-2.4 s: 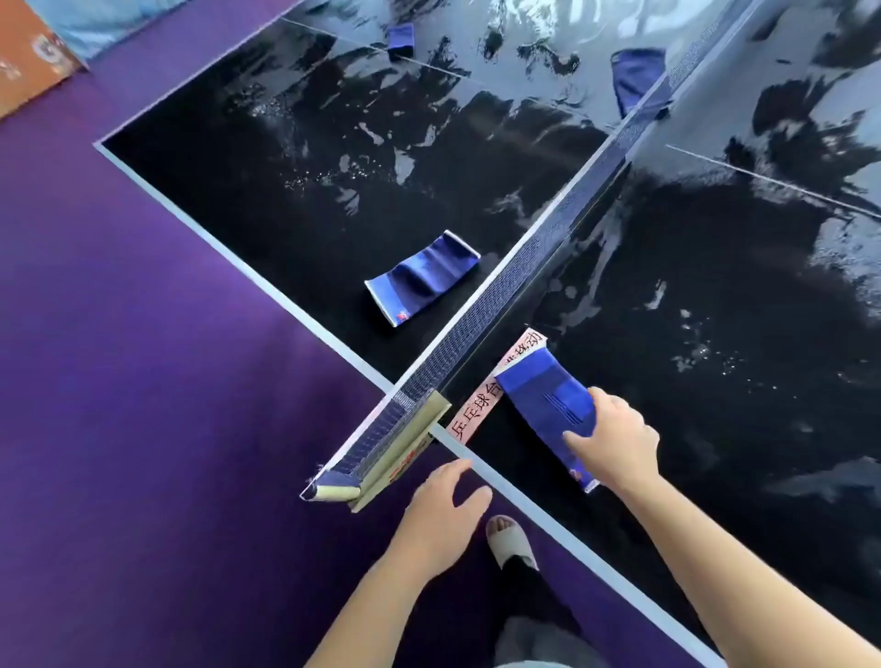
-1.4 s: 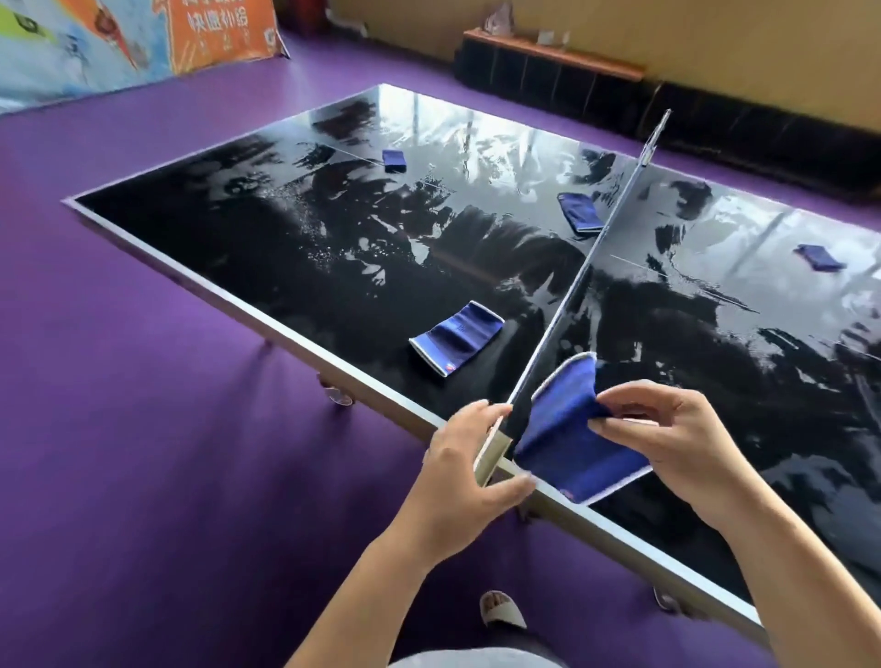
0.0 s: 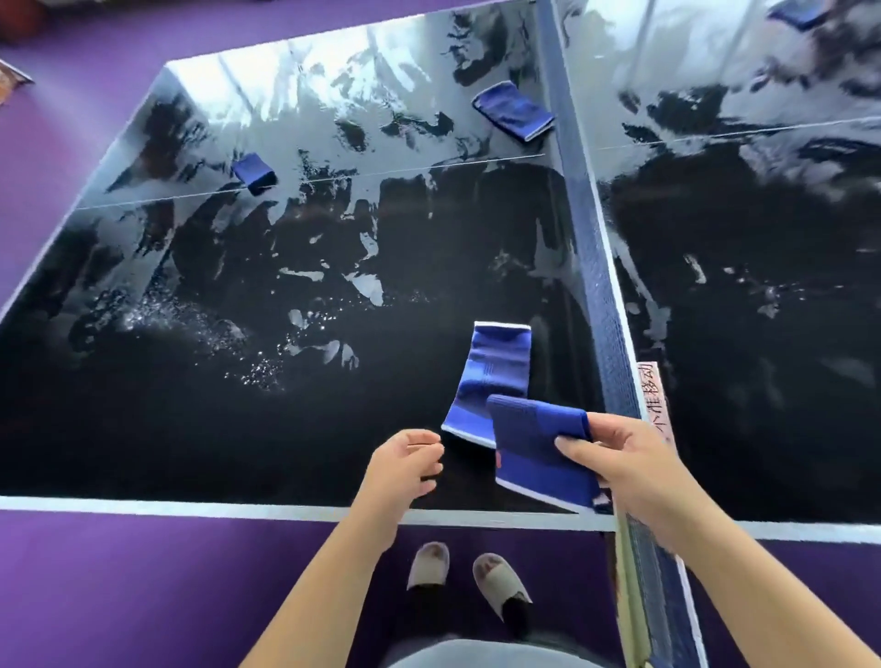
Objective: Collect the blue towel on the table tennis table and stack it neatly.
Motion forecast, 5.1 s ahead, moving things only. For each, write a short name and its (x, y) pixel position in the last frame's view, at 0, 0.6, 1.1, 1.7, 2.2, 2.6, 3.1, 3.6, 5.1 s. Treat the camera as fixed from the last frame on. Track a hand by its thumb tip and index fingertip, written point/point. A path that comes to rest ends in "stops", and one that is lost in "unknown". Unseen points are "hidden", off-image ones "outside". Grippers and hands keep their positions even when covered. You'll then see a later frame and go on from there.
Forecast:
blue towel with white edges: (544, 452) (573, 492) (512, 474) (484, 414) (398, 536) (455, 613) outside outside outside
blue towel with white edges: (491, 375) (500, 385) (465, 388) (426, 446) (468, 493) (507, 551) (367, 579) (59, 655) outside
left hand: (439, 451)/(442, 443) (468, 383)/(471, 362) (438, 383)/(447, 379) (386, 398)/(401, 400) (438, 430)/(457, 421) (473, 488)/(501, 468) (294, 607)/(325, 543) outside outside
right hand: (558, 441)/(542, 428) (601, 514)/(590, 489) (538, 497)/(523, 473) (491, 454)/(482, 428) (471, 508)/(466, 473) (524, 573)/(520, 538) (378, 586)/(366, 546) (74, 658)/(48, 657) outside

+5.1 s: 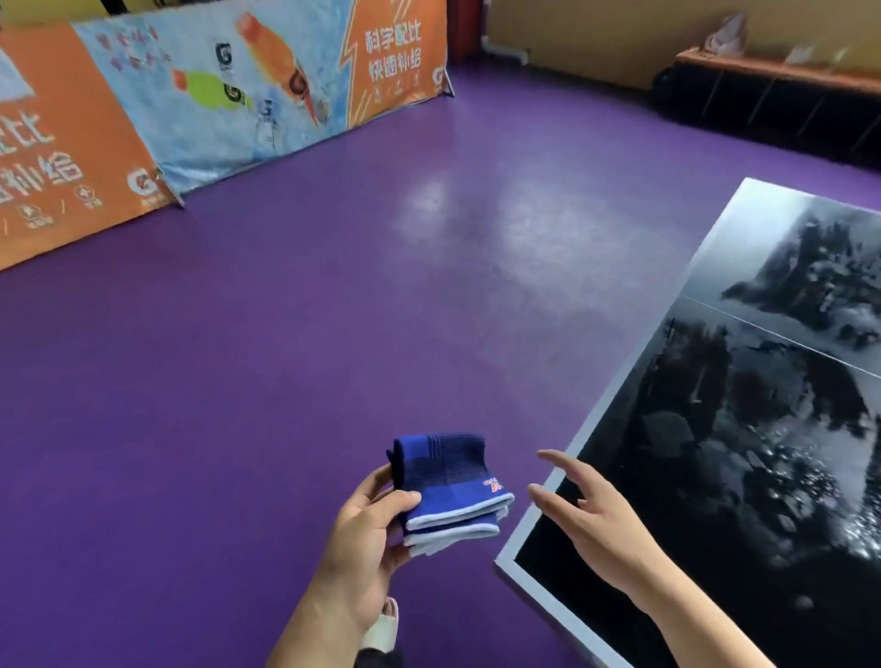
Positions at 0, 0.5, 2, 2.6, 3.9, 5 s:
blue towel with white edges: (454, 533) (428, 366) (739, 218) (854, 233) hidden hidden
blue towel with white edges: (447, 478) (436, 333) (768, 211) outside (839, 83) hidden
small blue towel: outside outside outside outside (819, 128) outside
left hand: (421, 502)/(422, 469) (412, 335)/(423, 324) (748, 203)/(764, 209) (864, 220)/(880, 226) (807, 86)/(824, 93) outside
right hand: (532, 484)/(536, 444) (517, 371)/(534, 358) (727, 245)/(752, 246) outside (843, 100)/(847, 93) outside

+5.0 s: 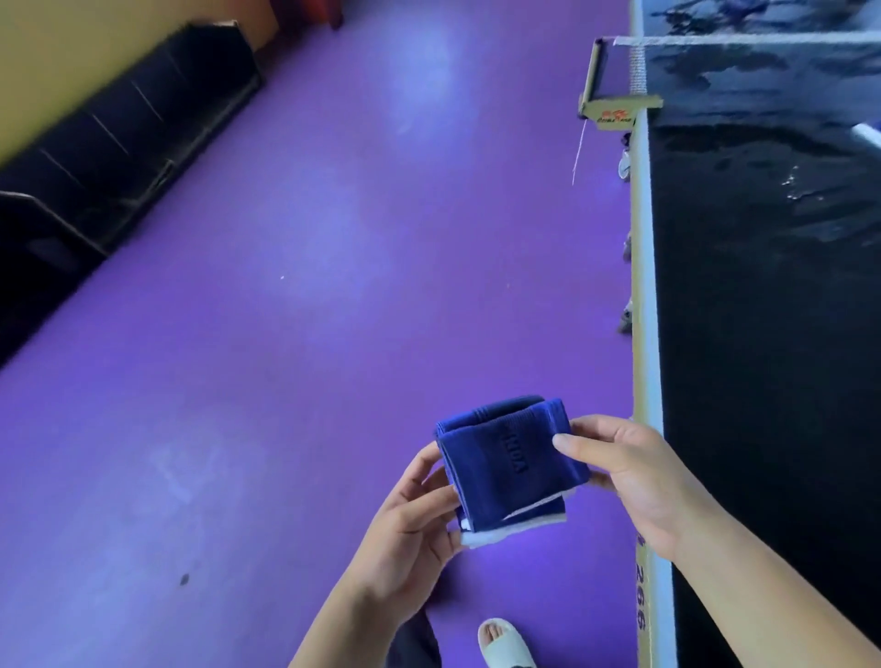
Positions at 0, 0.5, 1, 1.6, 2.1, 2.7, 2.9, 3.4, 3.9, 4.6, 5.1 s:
small blue towel: (513, 461) (484, 289) (567, 222) (615, 68) (685, 14) (779, 15) (796, 18) (793, 33) (781, 23) outside (602, 3)
blue towel with white edges: (870, 134) (870, 134) (870, 134) (870, 134) (870, 134) (870, 134) (870, 134) outside (827, 93) hidden hidden
left hand: (480, 503)/(481, 452) (428, 293)/(462, 268) (530, 211)/(556, 206) (591, 54)/(604, 64) (664, 11)/(678, 0) (762, 3)/(782, 5) (785, 5)/(797, 14) (781, 20)/(794, 26) (766, 10)/(783, 17) outside outside/(628, 3)
right hand: (559, 442)/(547, 440) (502, 284)/(508, 274) (585, 227)/(587, 217) (670, 84)/(669, 84) (708, 61)/(726, 66) (861, 102)/outside outside outside (828, 82)/(835, 87) outside outside

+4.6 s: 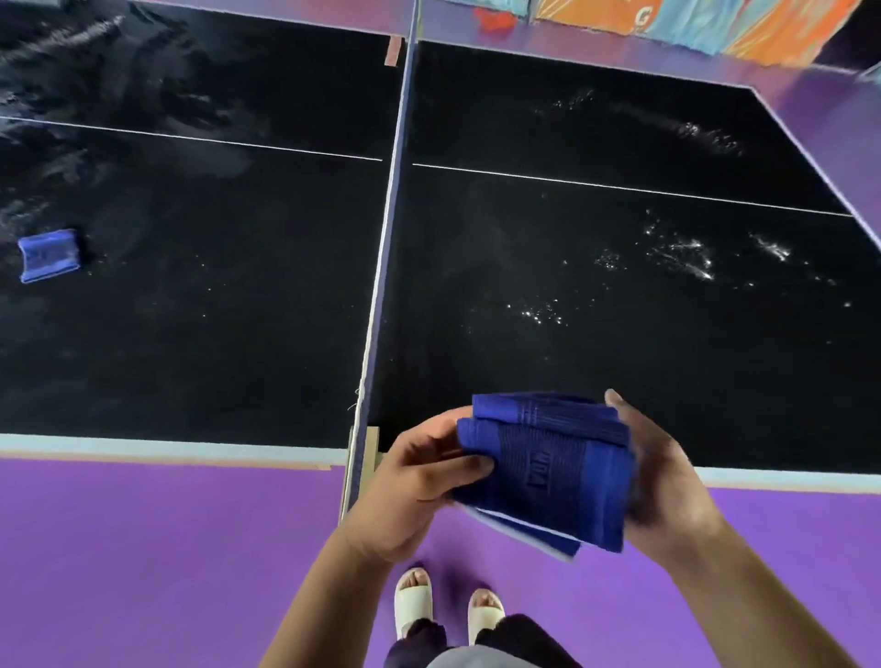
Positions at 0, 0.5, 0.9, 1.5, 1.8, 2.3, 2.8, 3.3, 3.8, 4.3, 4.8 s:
small blue towel: (542, 478) (618, 663) outside outside outside outside outside outside outside outside hidden
small blue towel: (50, 255) (50, 255) (50, 255) (50, 255) (50, 255) (50, 255) (50, 255) (49, 250) outside outside outside
left hand: (486, 463)/(502, 419) (551, 634)/(545, 566) outside outside outside outside outside (41, 259)/(17, 254) outside outside outside
right hand: (597, 402)/(555, 416) (663, 651)/(639, 588) outside outside outside outside outside outside outside outside outside

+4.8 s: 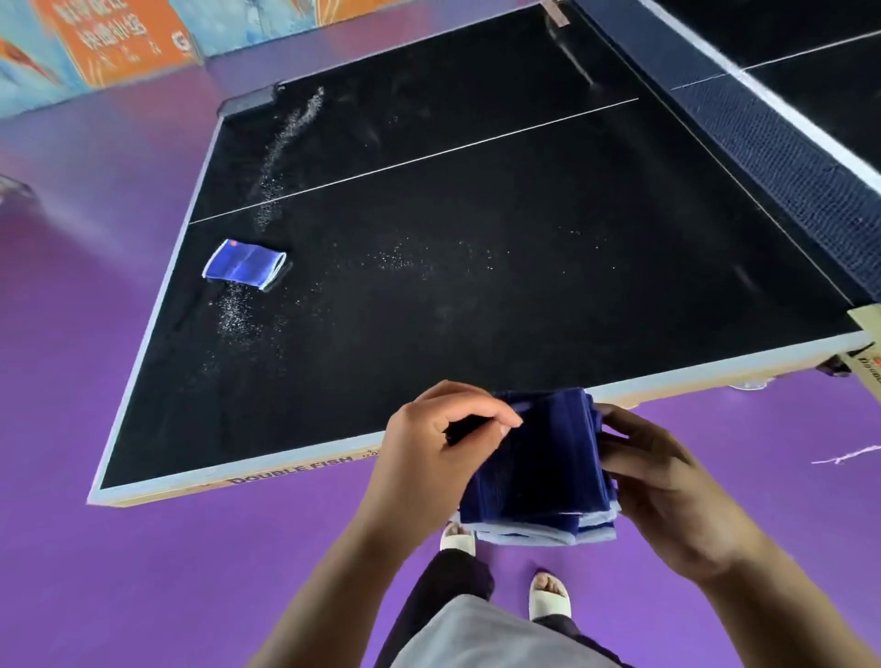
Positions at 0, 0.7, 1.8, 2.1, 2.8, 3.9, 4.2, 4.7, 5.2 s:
small blue towel: (534, 455) (215, 454) outside outside (104, 345) (175, 352) (168, 344) (125, 301) (83, 240)
blue towel with white edges: (245, 264) (245, 264) (245, 264) (245, 264) (245, 264) (256, 266) (237, 268) (151, 271) (105, 198)
left hand: (497, 423)/(516, 424) (162, 485)/(164, 391) outside outside (132, 288)/(146, 282) (241, 275)/(256, 247) (229, 252)/(242, 241) (144, 259)/(165, 246) (96, 196)/(99, 197)
right hand: (585, 474)/(552, 423) (229, 420)/(245, 415) outside outside (70, 354)/(101, 348) (159, 359)/(179, 355) (151, 351)/(169, 346) (111, 302)/(136, 287) (72, 229)/(105, 220)

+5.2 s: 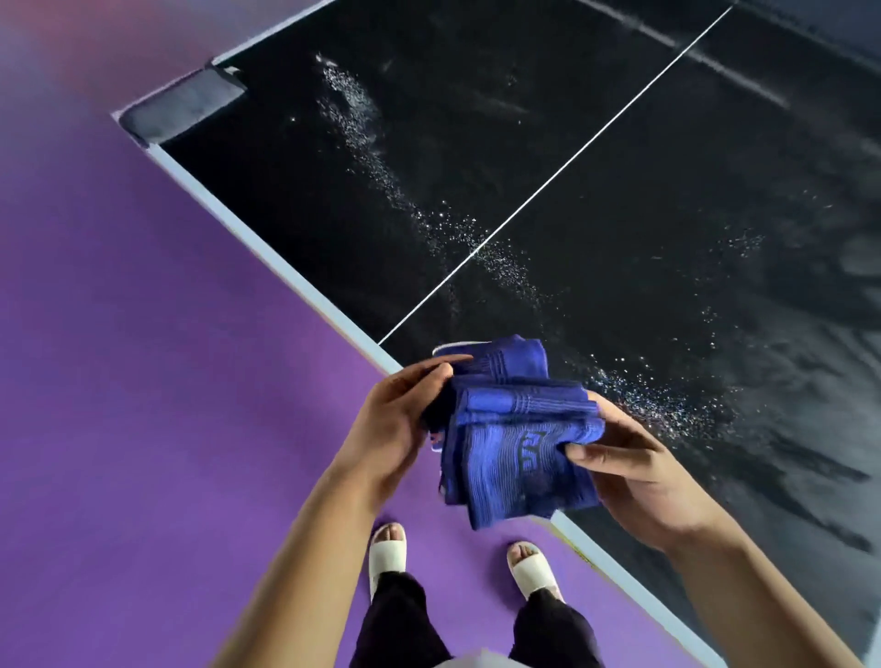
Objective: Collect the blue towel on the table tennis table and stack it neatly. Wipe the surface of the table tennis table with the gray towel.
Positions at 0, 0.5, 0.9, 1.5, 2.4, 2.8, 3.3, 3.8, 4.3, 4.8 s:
small blue towel: (530, 466) (334, 302) (270, 155) (225, 93) (126, 150) (56, 159) (109, 94) (151, 101) outside outside
gray towel: (182, 106) (182, 106) (182, 106) (182, 106) (182, 106) (176, 105) (151, 41) outside outside outside
left hand: (448, 372)/(476, 367) (271, 215)/(287, 234) (222, 95)/(251, 117) (207, 75)/(232, 82) (167, 102)/(203, 120) (165, 96)/(173, 104) (141, 16)/(139, 6) outside outside outside
right hand: (563, 455)/(538, 400) (360, 282)/(351, 246) (287, 143)/(283, 130) (224, 71)/(240, 89) (105, 156)/(127, 152) (18, 160)/(50, 164) (78, 80)/(102, 104) (121, 95)/(129, 109) outside outside

